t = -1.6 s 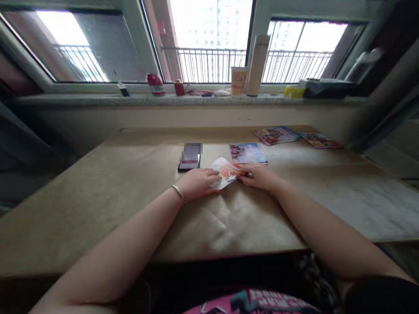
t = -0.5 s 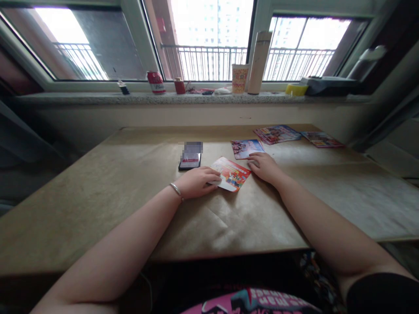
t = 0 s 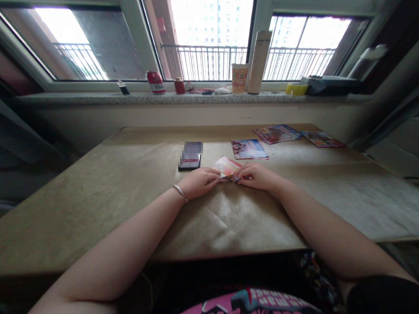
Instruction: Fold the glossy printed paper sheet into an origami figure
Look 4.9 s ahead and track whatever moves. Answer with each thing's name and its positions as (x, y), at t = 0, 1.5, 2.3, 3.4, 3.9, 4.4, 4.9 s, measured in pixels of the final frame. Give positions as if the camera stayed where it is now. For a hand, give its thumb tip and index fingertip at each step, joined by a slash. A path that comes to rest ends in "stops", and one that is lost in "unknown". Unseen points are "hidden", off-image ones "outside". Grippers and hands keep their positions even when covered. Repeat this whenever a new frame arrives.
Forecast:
glossy printed paper sheet: (228, 171) (230, 178) (230, 179) (225, 189) stops
left hand: (219, 181)/(224, 182) (223, 184)/(230, 171) (223, 180)/(227, 177) (220, 179)/(221, 176) (219, 178)/(220, 172) (221, 174)/(219, 172) (223, 174)/(221, 172)
right hand: (239, 184)/(234, 183) (237, 173)/(238, 173) (234, 173)/(234, 171) (229, 181)/(231, 176) (229, 178)/(235, 177) stops

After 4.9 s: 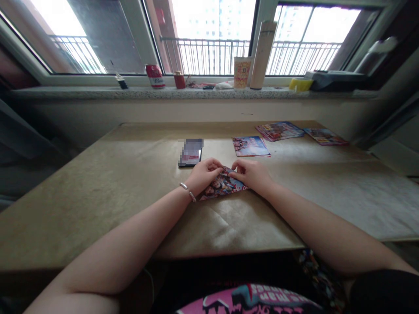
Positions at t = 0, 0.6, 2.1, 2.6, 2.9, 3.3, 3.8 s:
glossy printed paper sheet: (223, 184) (224, 182) (234, 178) (237, 177) (238, 177) (237, 177) (234, 176)
left hand: (224, 171)/(222, 170) (225, 168)/(222, 168) (227, 174)/(227, 175) (230, 178)/(233, 177) (229, 179)/(231, 180) (227, 181)/(231, 182) (227, 184)/(231, 182)
right hand: (230, 174)/(234, 172) (229, 172)/(230, 168) (232, 166)/(233, 168) (233, 164)/(235, 166) (234, 164)/(235, 166) (234, 164)/(236, 166) (234, 177)/(235, 170)

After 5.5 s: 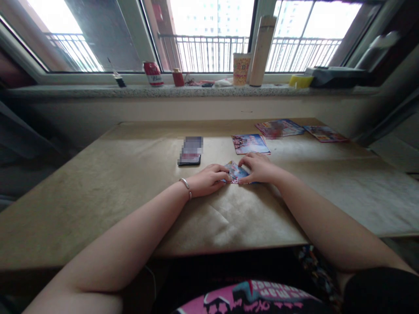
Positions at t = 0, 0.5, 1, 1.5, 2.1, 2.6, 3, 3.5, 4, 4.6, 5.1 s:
glossy printed paper sheet: (234, 174) (236, 175) (237, 175) (237, 175) (235, 174) (232, 170) (232, 166) (232, 165) (232, 164) (230, 165) (229, 166)
left hand: (225, 183)/(230, 183) (225, 183)/(230, 183) (225, 184)/(230, 183) (223, 182)/(230, 183) (221, 181)/(232, 181) (222, 178)/(232, 178) (224, 176)/(234, 174) (227, 179)/(234, 176) (225, 179)/(233, 174) (218, 175)/(221, 176) (210, 175)/(213, 176)
right hand: (238, 183)/(239, 167) (247, 184)/(246, 169) (256, 185)/(251, 169) (261, 186)/(251, 169) (245, 183)/(238, 177) (243, 178)/(237, 179) (242, 172)/(237, 174) stops

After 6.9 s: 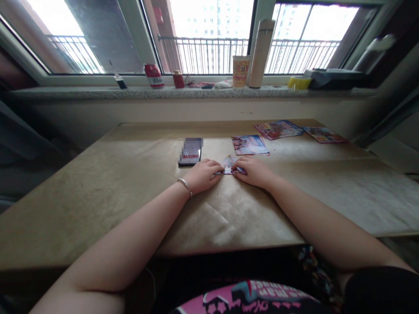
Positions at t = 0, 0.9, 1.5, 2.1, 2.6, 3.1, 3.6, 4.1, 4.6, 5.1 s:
glossy printed paper sheet: (228, 166) (228, 167) (229, 166) (228, 166) (228, 165) (227, 165) (227, 165) (231, 164) (239, 162) (233, 169)
left hand: (220, 176)/(224, 171) (226, 171)/(222, 173) (223, 170)/(220, 172) (219, 170)/(218, 172) (218, 170)/(217, 172) (221, 172)/(221, 173) (223, 172)/(222, 173) (218, 170)/(218, 171) (214, 171)/(215, 173) (214, 167)/(215, 169)
right hand: (235, 174)/(233, 171) (232, 172)/(231, 171) (240, 170)/(238, 169) (250, 167)/(248, 165) (253, 163)/(250, 162) (233, 172)/(233, 173) (232, 171)/(231, 172) (245, 166)/(243, 167) (257, 164)/(254, 165) (249, 173)/(247, 175)

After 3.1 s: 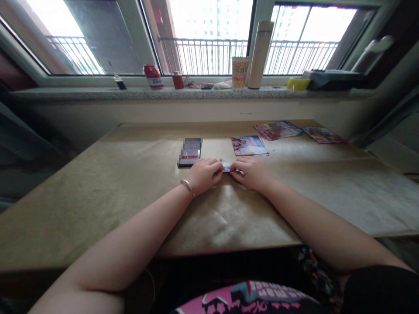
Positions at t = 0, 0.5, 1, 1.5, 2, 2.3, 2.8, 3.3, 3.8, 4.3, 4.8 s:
glossy printed paper sheet: (227, 166) (226, 166) (230, 164) (238, 163) (232, 170) (225, 180) (228, 179) (230, 179) (226, 173) (224, 170) (225, 170)
left hand: (221, 172)/(220, 173) (223, 172)/(221, 173) (217, 171)/(217, 172) (214, 172)/(214, 173) (214, 168)/(215, 169) (216, 173)/(220, 168) (219, 179)/(223, 171) (221, 184)/(224, 173) (223, 182)/(221, 169) stops
right hand: (233, 172)/(233, 173) (231, 172)/(231, 173) (244, 166)/(242, 168) (256, 165)/(254, 165) (248, 174)/(246, 176) (241, 178)/(240, 179) (242, 172)/(240, 172) (237, 183)/(230, 167) (237, 186)/(230, 170) (233, 185)/(230, 176) (237, 180)/(233, 176)

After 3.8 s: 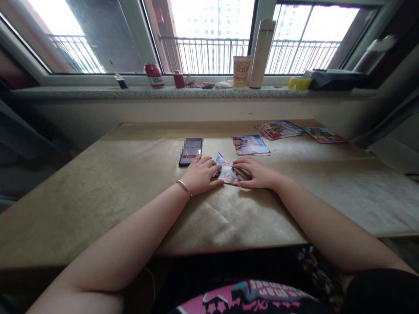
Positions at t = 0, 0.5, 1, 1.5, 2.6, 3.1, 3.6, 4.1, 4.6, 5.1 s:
glossy printed paper sheet: (227, 173) (225, 170) (226, 170) (226, 167) (226, 165) (227, 164) (228, 162) (228, 161) (226, 158) (228, 155)
left hand: (224, 182)/(222, 169) (224, 178)/(221, 168) (223, 179)/(221, 167) (222, 174)/(221, 160) (217, 170)/(217, 165) (216, 171)/(218, 171) (218, 176)/(222, 177) (220, 176)/(225, 174) (224, 181)/(227, 174) (223, 181)/(227, 171)
right hand: (238, 186)/(231, 169) (234, 184)/(231, 175) (238, 179)/(234, 175) (240, 175)/(236, 176) (240, 171)/(241, 174) (240, 171)/(243, 175) (241, 171)/(239, 170) (239, 171)/(243, 173) (241, 169)/(240, 170) (244, 166)/(239, 165)

